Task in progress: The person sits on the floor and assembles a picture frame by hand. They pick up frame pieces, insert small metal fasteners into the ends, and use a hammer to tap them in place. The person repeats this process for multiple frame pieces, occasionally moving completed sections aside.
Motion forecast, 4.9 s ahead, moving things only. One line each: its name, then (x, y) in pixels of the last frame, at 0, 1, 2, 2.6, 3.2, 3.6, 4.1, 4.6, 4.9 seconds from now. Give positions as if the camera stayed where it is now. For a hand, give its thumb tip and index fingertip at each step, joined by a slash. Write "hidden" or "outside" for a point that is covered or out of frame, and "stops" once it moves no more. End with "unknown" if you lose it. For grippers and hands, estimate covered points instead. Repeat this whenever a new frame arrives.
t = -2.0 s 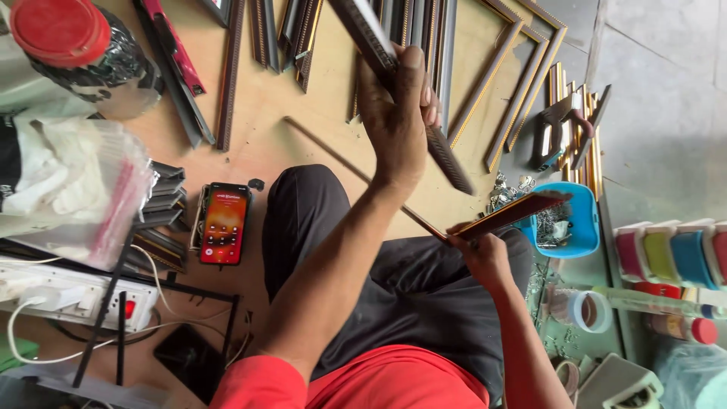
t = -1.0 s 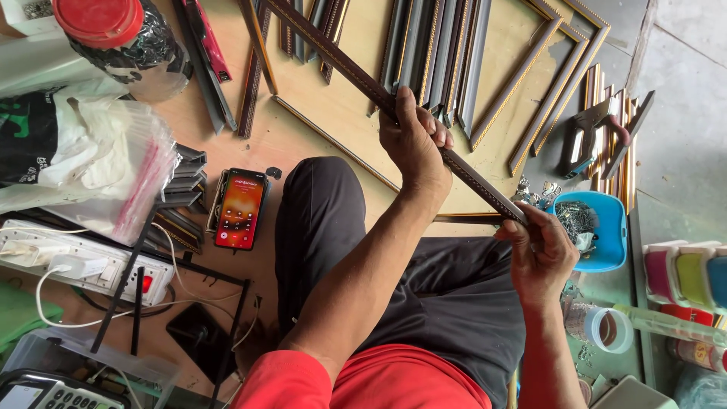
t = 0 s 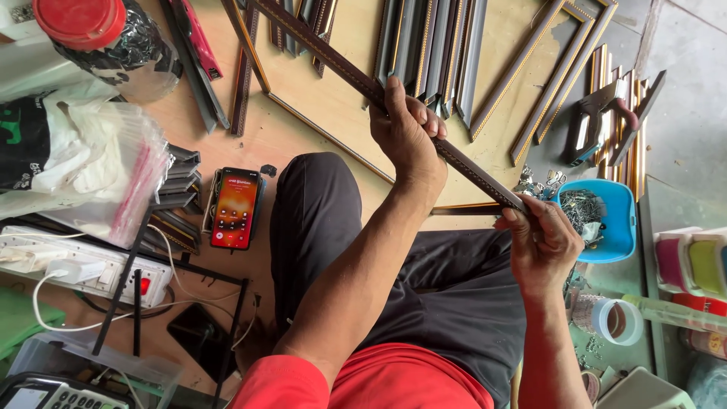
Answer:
L-shaped brown and gold frame half: (363, 85) (369, 98) (372, 100) (371, 101) (389, 108) (400, 111) (421, 113) (403, 114) (391, 110)
L-shaped brown and gold frame half: (346, 149) (350, 150) (346, 146) (349, 147) (378, 143) (385, 138) (418, 124) (395, 130) (381, 134)
left hand: (391, 78)/(406, 105) (510, 191)/(527, 191) (498, 224)/(493, 178) (513, 216)/(477, 185) (517, 217)/(482, 185) (529, 206)/(478, 187) (533, 195)/(487, 184) (521, 190)/(477, 184) (525, 197)/(481, 183)
right hand: (507, 207)/(515, 194) (543, 205)/(515, 195) (530, 195)/(524, 180) (530, 192)/(522, 178) (511, 201)/(523, 191) (558, 202)/(572, 184) (575, 224)/(587, 213) (595, 226)/(601, 223) (601, 227)/(603, 223)

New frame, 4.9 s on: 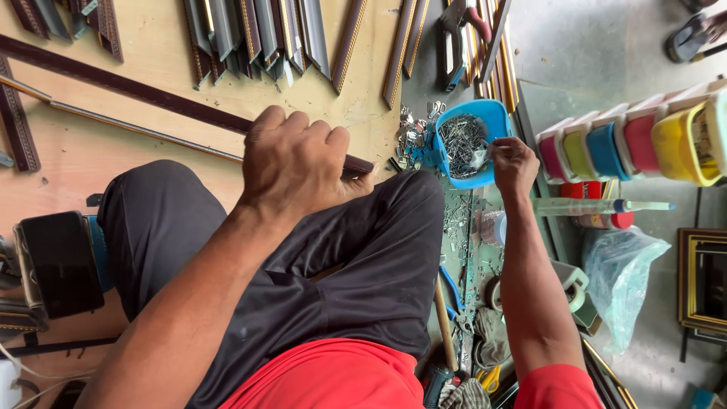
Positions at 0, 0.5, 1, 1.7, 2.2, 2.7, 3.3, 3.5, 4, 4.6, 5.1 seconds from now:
L-shaped brown and gold frame half: (159, 99) (154, 95) (180, 96) (193, 99) (185, 98) (200, 110) (176, 107) (174, 107) (193, 107) (196, 109) (210, 106)
L-shaped brown and gold frame half: (159, 135) (152, 149) (139, 152) (143, 147) (145, 147) (181, 143) (167, 151) (156, 156) (146, 160) (151, 160) (151, 157)
wooden-handled hammer: (445, 329) (445, 329) (445, 329) (445, 329) (445, 329) (476, 293) (551, 203) (473, 208) (447, 185) (434, 188) (521, 240)
small metal nail: hidden hidden (356, 155) (358, 158) (370, 162) (381, 164) hidden hidden hidden hidden hidden
left hand: (376, 161)/(324, 158) (382, 164)/(326, 162) (393, 173)/(327, 157) (386, 176)/(327, 157) (398, 187)/(330, 159) (386, 165)/(335, 160) (381, 162)/(335, 162) (389, 170)/(332, 166) (391, 184)/(333, 171) (394, 191)/(331, 176) (391, 172)/(343, 163)
right hand: (493, 148)/(494, 143) (451, 139)/(473, 107) (376, 152)/(371, 151) (376, 151)/(371, 150) (375, 186)/(397, 132) (450, 289)/(455, 276) (526, 247)/(547, 211) (488, 256)/(500, 216) (523, 266)/(504, 244) (538, 265)/(527, 239) (469, 246)/(459, 212)

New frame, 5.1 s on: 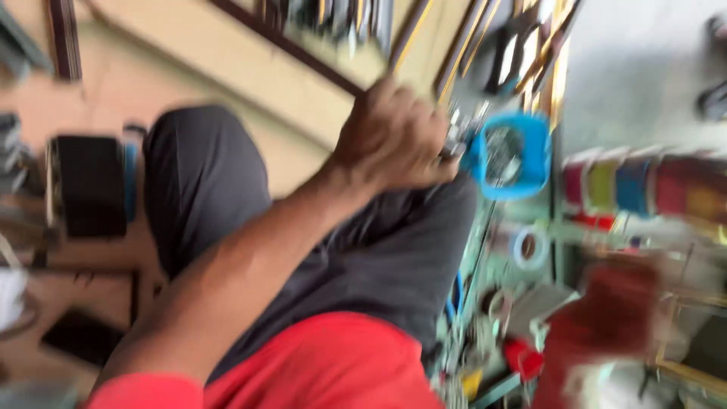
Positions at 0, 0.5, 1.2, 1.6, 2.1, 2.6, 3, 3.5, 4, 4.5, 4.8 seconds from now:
L-shaped brown and gold frame half: (298, 51) (289, 51) outside outside (308, 132) (283, 112) (164, 53) (219, 85) (237, 81) (228, 76) (230, 79)
L-shaped brown and gold frame half: (227, 91) (230, 94) (225, 90) (344, 119) (591, 28) (346, 32) (312, 38) outside (249, 2) stops
wooden-handled hammer: (619, 244) (584, 185) (470, 304) (444, 331) stops
left hand: (461, 158)/(413, 139) (465, 163)/(408, 144) (472, 106)/(464, 85) outside outside (158, 38)/(173, 43) (288, 66)/(260, 6) (439, 120)/(456, 118) (450, 145)/(457, 126) (440, 158)/(441, 113) (456, 172)/(416, 121)
right hand: (529, 245)/(530, 210) (560, 246)/(562, 232) (446, 303)/(462, 291) (513, 226)/(534, 208) (654, 251)/(660, 228) (503, 165)/(508, 146) (455, 141)/(458, 127) (492, 133)/(463, 116) (484, 128)/(472, 119) (470, 130)/(470, 111) (470, 128)/(471, 107)

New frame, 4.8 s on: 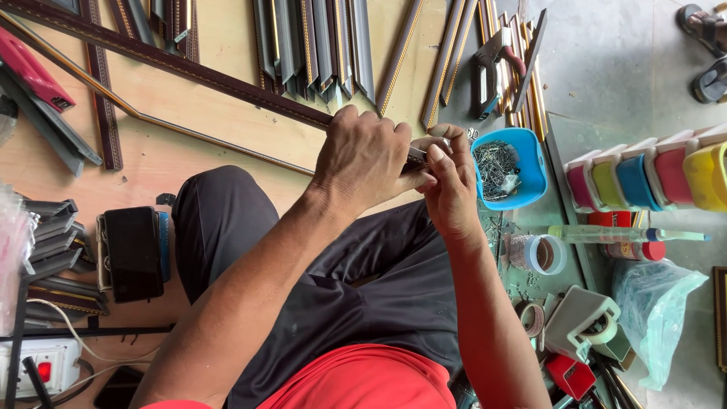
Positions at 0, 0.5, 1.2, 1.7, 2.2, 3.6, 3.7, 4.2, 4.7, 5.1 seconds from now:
L-shaped brown and gold frame half: (227, 144) (228, 149) (233, 145) (239, 129) hidden (231, 144) (226, 146) (223, 147) stops
L-shaped brown and gold frame half: (233, 86) (232, 90) (238, 94) (246, 100) (269, 100) (238, 100) (238, 100) (244, 100) (240, 102) (248, 103)
small metal nail: hidden hidden hidden hidden hidden hidden (463, 167) (440, 155) (414, 156) (408, 156)
left hand: (433, 188)/(389, 151) (428, 181)/(387, 152) (432, 179)/(389, 152) (422, 163)/(381, 155) (424, 150)/(375, 152) (426, 171)/(378, 159) (425, 173)/(377, 159) (426, 168)/(382, 157) stops
right hand: (437, 148)/(436, 131) (420, 165)/(430, 147) (415, 166)/(421, 150) (508, 155)/(507, 152) (493, 164)/(497, 160) (491, 159)/(499, 161) (474, 165)/(484, 164) (466, 156)/(467, 150) (431, 155)/(430, 150) (429, 151)/(428, 152)

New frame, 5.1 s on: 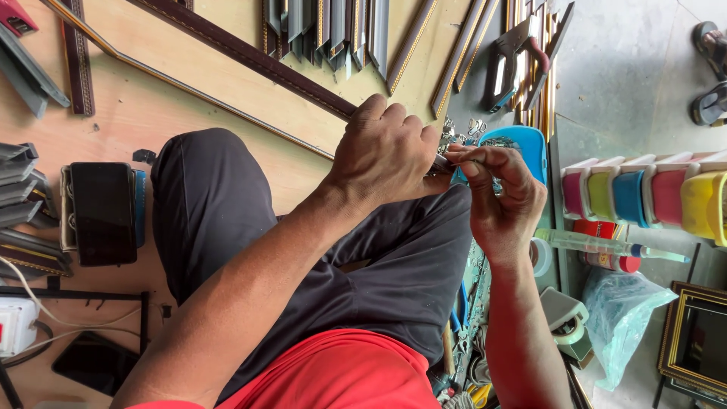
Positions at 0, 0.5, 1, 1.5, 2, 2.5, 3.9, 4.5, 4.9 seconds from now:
L-shaped brown and gold frame half: (233, 110) (238, 107) (245, 113) (251, 117) (242, 118) (249, 118) (254, 133) (246, 123) (246, 123)
L-shaped brown and gold frame half: (273, 69) (274, 66) (271, 65) (268, 60) (270, 63) (269, 64) (262, 89) (274, 70) (266, 69)
wooden-handled hammer: (448, 352) (448, 352) (448, 352) (448, 352) (448, 352) hidden (541, 212) (615, 226) (510, 203)
left hand: (454, 169)/(405, 154) (465, 182)/(409, 151) (452, 181)/(406, 149) (453, 183)/(405, 147) (451, 164)/(404, 151) (455, 164)/(407, 153) (456, 188)/(404, 163) (469, 188)/(408, 167) (459, 174)/(414, 156)
right hand: (466, 157)/(465, 157) (460, 157)/(463, 156) (444, 174)/(467, 121) (438, 176)/(465, 115) (474, 265)/(492, 252) (450, 299)/(461, 290) (544, 264)/(545, 244) (573, 274)/(553, 264) (595, 270)/(587, 247)

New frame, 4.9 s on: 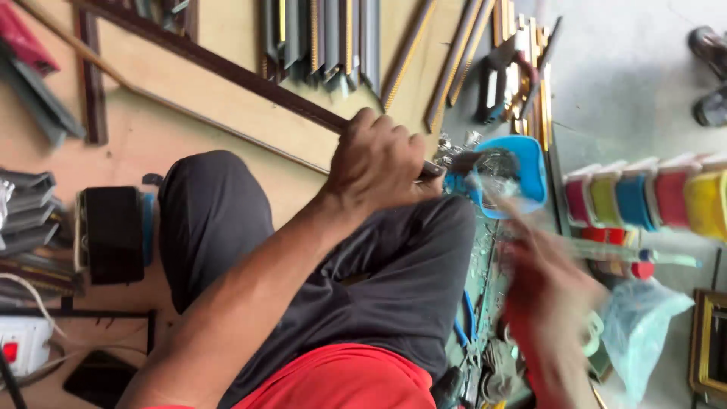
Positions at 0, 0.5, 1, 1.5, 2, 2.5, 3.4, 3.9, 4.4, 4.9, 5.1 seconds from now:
L-shaped brown and gold frame half: (239, 135) (224, 130) (247, 114) (254, 91) (247, 105) (224, 122) (225, 113) (232, 114) (237, 122) (241, 128) (249, 127)
L-shaped brown and gold frame half: (256, 83) (266, 74) (276, 69) (273, 65) (272, 78) (267, 80) (286, 78) (283, 78) (264, 68) (248, 72) (246, 74)
wooden-handled hammer: (498, 199) (506, 244) (465, 330) (465, 330) (465, 330) (465, 330) (465, 330) (465, 330) (465, 330) (487, 288) (496, 270)
left hand: (446, 173)/(402, 158) (442, 177)/(398, 146) (413, 131)/(425, 132) (413, 134)/(408, 129) (410, 134)/(415, 139) (413, 142)/(418, 135) (421, 142)/(413, 135) (419, 153)/(411, 144) (435, 195)/(409, 149) (438, 203)/(384, 173) (448, 199)/(389, 172)
right hand: (587, 261)/(578, 239) (500, 264)/(507, 256) (485, 274)/(488, 277) (482, 167)/(489, 166) (537, 163)/(556, 140) (464, 154)/(460, 152) (458, 143)/(451, 148) (456, 150)/(447, 149) (501, 181)/(528, 152) (455, 307)/(460, 295) (484, 287)/(484, 284)

